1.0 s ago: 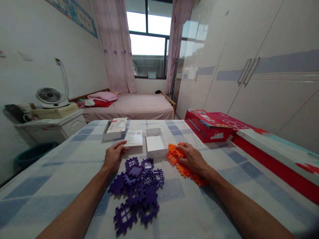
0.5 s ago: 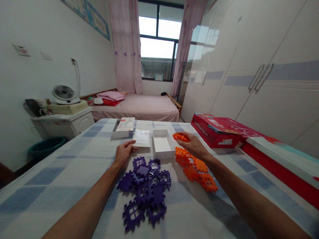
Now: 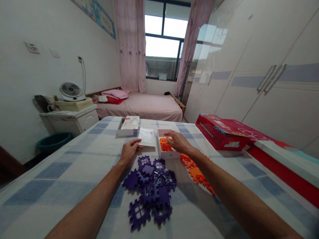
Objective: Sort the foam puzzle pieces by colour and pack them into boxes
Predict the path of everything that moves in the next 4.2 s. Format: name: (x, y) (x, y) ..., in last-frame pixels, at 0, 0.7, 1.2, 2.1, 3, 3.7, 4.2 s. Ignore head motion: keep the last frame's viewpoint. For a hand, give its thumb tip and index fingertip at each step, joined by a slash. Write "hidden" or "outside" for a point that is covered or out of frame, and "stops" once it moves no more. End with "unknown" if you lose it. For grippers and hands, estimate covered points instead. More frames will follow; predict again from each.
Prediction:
bunch of orange puzzle pieces: hidden hidden hidden (189, 152) (167, 143) stops
orange puzzle piece: hidden hidden hidden hidden hidden (195, 159) (201, 149)
right hand: (167, 139)/(164, 135) (172, 139)/(166, 137) (174, 142)/(166, 142) (191, 155)/(191, 146) (175, 150)/(177, 138) (191, 163)/(191, 153) (197, 146)/(197, 143)

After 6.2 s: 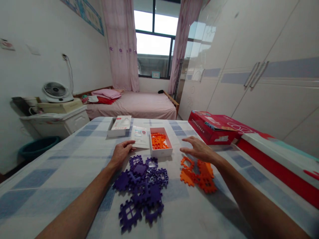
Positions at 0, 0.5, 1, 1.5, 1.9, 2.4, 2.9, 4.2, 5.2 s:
bunch of orange puzzle pieces: (205, 170) (205, 171) (207, 167) (164, 139) (157, 141) (159, 140) stops
orange arch frame puzzle piece: (187, 163) (187, 163) (187, 163) (187, 163) (187, 163) (187, 163) (187, 163) (186, 161) (175, 131)
right hand: (181, 149)/(181, 140) (202, 186)/(199, 160) (205, 168)/(204, 159) (165, 138)/(167, 131) (161, 146)/(157, 142) (160, 145)/(158, 140) (163, 139)/(160, 137) (188, 180)/(182, 156) (174, 132)/(174, 125)

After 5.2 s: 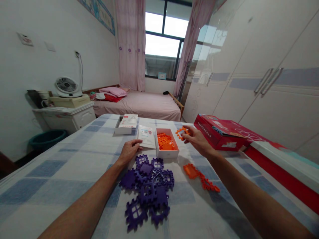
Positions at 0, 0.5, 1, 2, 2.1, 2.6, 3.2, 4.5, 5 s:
white cardboard box base: (167, 143) (167, 143) (167, 143) (167, 143) (167, 143) (167, 143) (167, 143) (177, 150) (200, 167)
orange arch frame puzzle piece: (182, 133) (165, 140) (166, 139) hidden hidden hidden hidden hidden hidden
solid orange puzzle piece: (191, 171) (191, 171) (192, 171) (166, 143) (166, 143) (164, 144) (164, 144) hidden hidden
orange puzzle piece: (209, 185) (209, 185) (209, 185) (209, 185) (209, 185) (209, 185) (195, 150) hidden hidden
right hand: (182, 134)/(181, 126) (167, 139)/(164, 136) (192, 165)/(191, 157) (168, 141)/(167, 138) (168, 143)/(166, 141) (204, 179)/(197, 164) (194, 154)/(192, 148) (190, 161)/(188, 161) (217, 180)/(207, 170)

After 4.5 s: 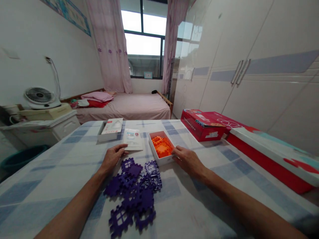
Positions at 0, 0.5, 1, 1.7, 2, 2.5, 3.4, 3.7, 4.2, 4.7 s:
white cardboard box base: (162, 148) (182, 161) (182, 166) (182, 166) (182, 166) (182, 166) (182, 166) (182, 166) (193, 167) (238, 159)
white box lid with QR label: (133, 140) (134, 140) (134, 140) (133, 136) (154, 132) (190, 153) (183, 159) (182, 157) (195, 157) (240, 152)
left hand: (127, 149)/(128, 145) (127, 149)/(128, 145) (127, 150)/(128, 146) (127, 145)/(127, 141) (143, 145)/(144, 140) (185, 177)/(187, 163) (180, 179)/(185, 162) (181, 178)/(185, 164) (127, 147)/(126, 138) (123, 151)/(122, 144)
right hand: (176, 157)/(174, 157) (198, 170)/(189, 163) (191, 159)/(188, 160) (184, 145)/(180, 142) (184, 156)/(181, 141) (200, 162)/(198, 147) (181, 166)/(185, 147) (175, 172)/(183, 149) (196, 173)/(195, 152) (240, 161)/(238, 147)

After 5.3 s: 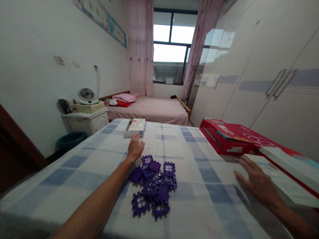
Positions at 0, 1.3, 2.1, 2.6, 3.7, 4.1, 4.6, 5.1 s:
white cardboard box base: (134, 131) (197, 166) (201, 161) stops
white box lid with light bulb picture: (137, 125) (198, 152) (185, 150) (135, 136) (138, 137) stops
bunch of purple puzzle pieces: hidden hidden hidden (160, 196) (165, 177) (168, 171) (200, 160) (202, 162)
left hand: (141, 142)/(142, 136) (194, 168)/(194, 168) (176, 152)/(179, 153) (134, 137)/(133, 137) (136, 139)/(136, 139) stops
right hand: (238, 171)/(236, 160) (213, 169)/(207, 164) (199, 158)/(200, 168) (201, 179)/(199, 176) (164, 184)/(161, 173) (167, 173)/(165, 165) (194, 149)/(197, 144) (165, 183)/(169, 161)

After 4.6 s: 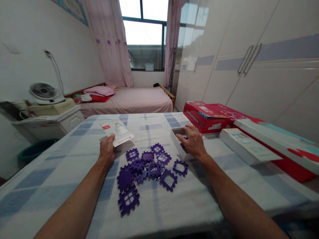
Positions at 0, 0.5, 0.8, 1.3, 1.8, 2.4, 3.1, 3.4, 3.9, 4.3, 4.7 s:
bunch of purple puzzle pieces: (160, 153) (160, 153) (157, 159) (155, 162) (157, 157) (186, 143) stops
bunch of purple frame puzzle pieces: (168, 180) (168, 180) (168, 180) (168, 180) (168, 180) (168, 180) (164, 186) (170, 180) (179, 175) (176, 177) (167, 172)
right hand: (178, 134)/(181, 129) (153, 174)/(155, 150) (157, 169)/(156, 155) (153, 175)/(154, 150) (157, 164)/(156, 151) (185, 133)/(189, 127) (170, 196)/(164, 180) (175, 188)/(171, 176) (180, 180)/(181, 169) (178, 176)/(176, 173) (168, 172)/(167, 168)

